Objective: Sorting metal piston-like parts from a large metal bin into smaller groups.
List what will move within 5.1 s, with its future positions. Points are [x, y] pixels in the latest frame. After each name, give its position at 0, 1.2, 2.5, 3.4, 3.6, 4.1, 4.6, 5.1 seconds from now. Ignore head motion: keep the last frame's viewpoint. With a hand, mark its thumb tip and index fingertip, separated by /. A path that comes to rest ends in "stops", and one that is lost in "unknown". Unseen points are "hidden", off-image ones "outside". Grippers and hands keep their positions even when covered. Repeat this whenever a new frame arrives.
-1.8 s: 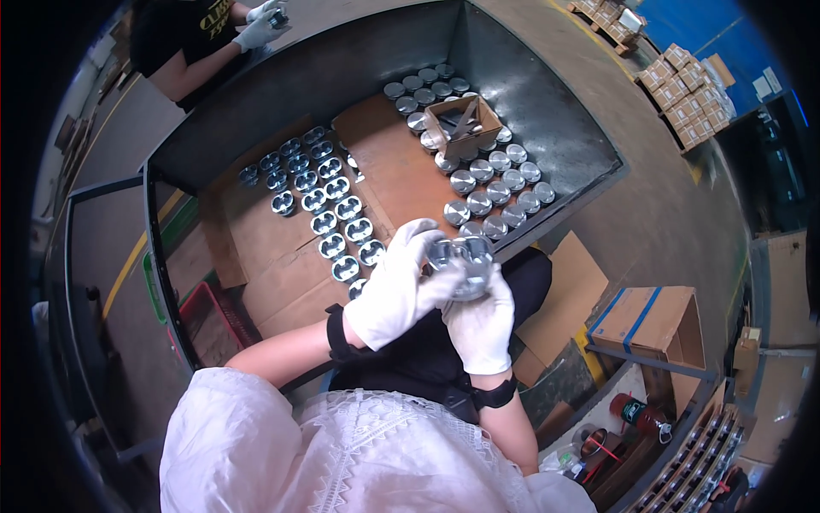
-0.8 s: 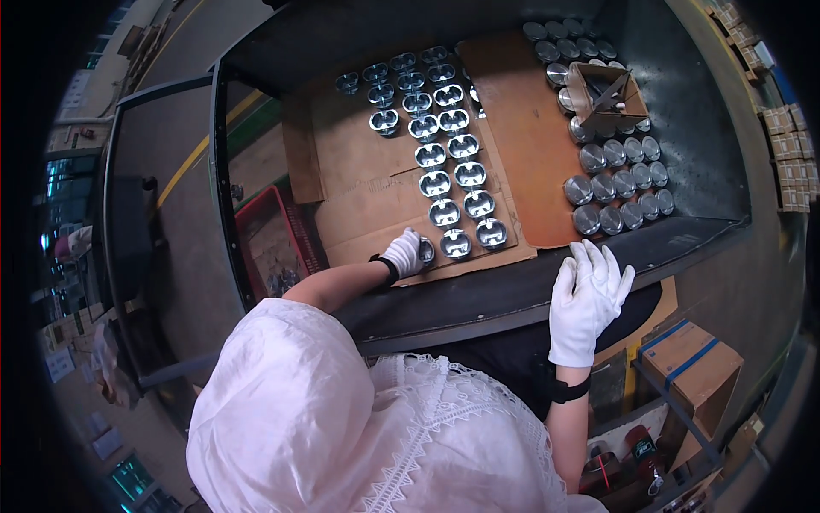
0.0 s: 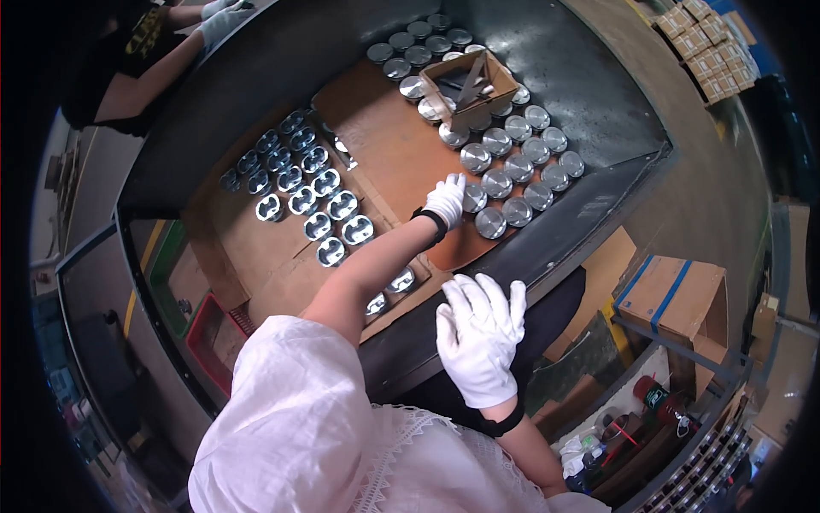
silver metal piston: [471, 198] [468, 351] [485, 375] [497, 386] [492, 393] [291, 273] [324, 290] [322, 294]
left hand: [462, 219]/[460, 178] [453, 349]/[440, 288] [483, 340]/[467, 318] [507, 369]/[482, 321] [497, 367]/[487, 341] [306, 276]/[287, 264] [332, 297]/[322, 287] [485, 243]/[479, 207]
right hand: [447, 307]/[456, 289] [486, 325]/[507, 284] [534, 309]/[477, 284] [527, 309]/[490, 291] [519, 315]/[489, 297] [473, 281]/[469, 263] [470, 283]/[468, 268] [470, 296]/[470, 277]

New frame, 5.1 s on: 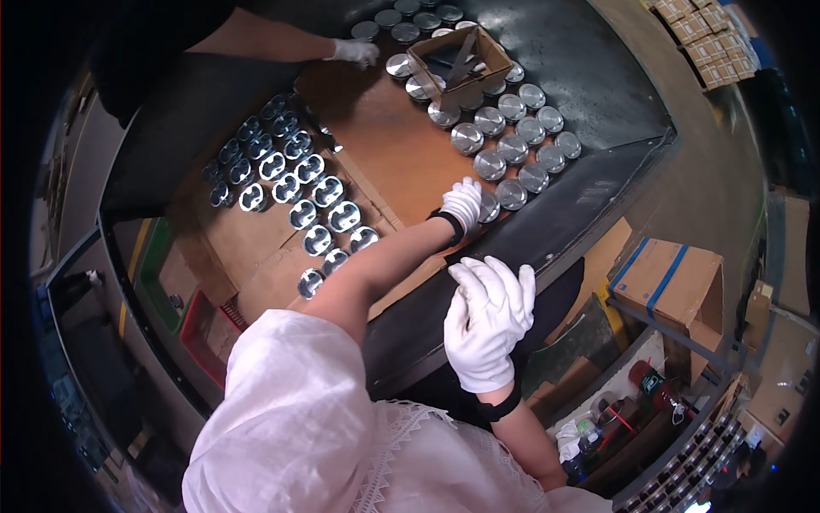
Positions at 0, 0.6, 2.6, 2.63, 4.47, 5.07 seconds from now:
silver metal piston: [484, 206] [429, 296] [516, 347] [514, 348] [503, 370] [283, 256]
left hand: [479, 227]/[472, 189] [430, 281]/[450, 246] [504, 335]/[495, 303] [503, 333]/[495, 304] [502, 364]/[501, 348] [296, 257]/[276, 244]
right hand: [464, 290]/[464, 271] [451, 294]/[488, 249] [556, 322]/[521, 288] [555, 324]/[527, 289] [510, 308]/[487, 292] [444, 295]/[442, 273]

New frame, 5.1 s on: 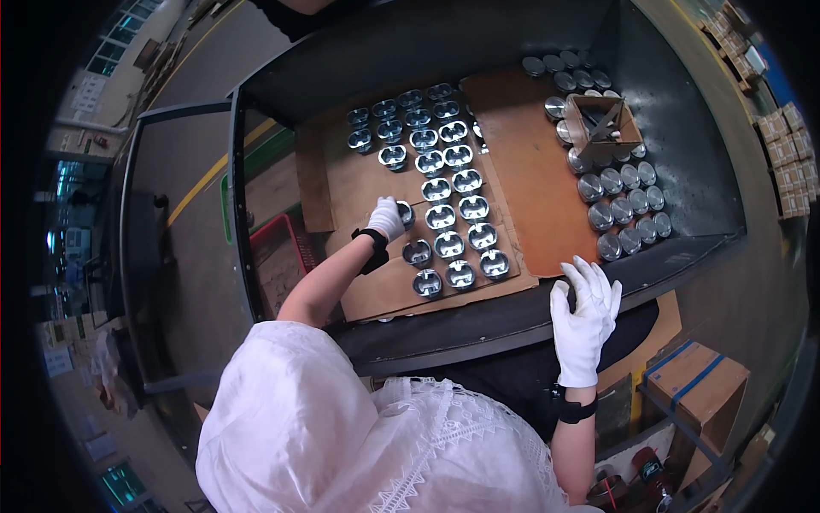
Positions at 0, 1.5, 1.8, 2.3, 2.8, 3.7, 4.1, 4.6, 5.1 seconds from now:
silver metal piston: [601, 215] [576, 236] [607, 274] [644, 334] [656, 346] [650, 335] [652, 336] [651, 349] [546, 283]
left hand: [407, 224]/[392, 205] [558, 245]/[569, 209] [558, 282]/[586, 217] [585, 337]/[585, 274] [618, 339]/[627, 298] [607, 324]/[621, 289] [588, 306]/[610, 277] [611, 344]/[618, 292] [521, 282]/[533, 247]
right hand: [560, 289]/[567, 269] [568, 294]/[580, 270] [574, 292]/[604, 266] [616, 320]/[638, 295] [646, 329]/[625, 300] [639, 319]/[606, 286] [583, 311]/[645, 305] [633, 317]/[613, 286] [624, 293]/[606, 265]

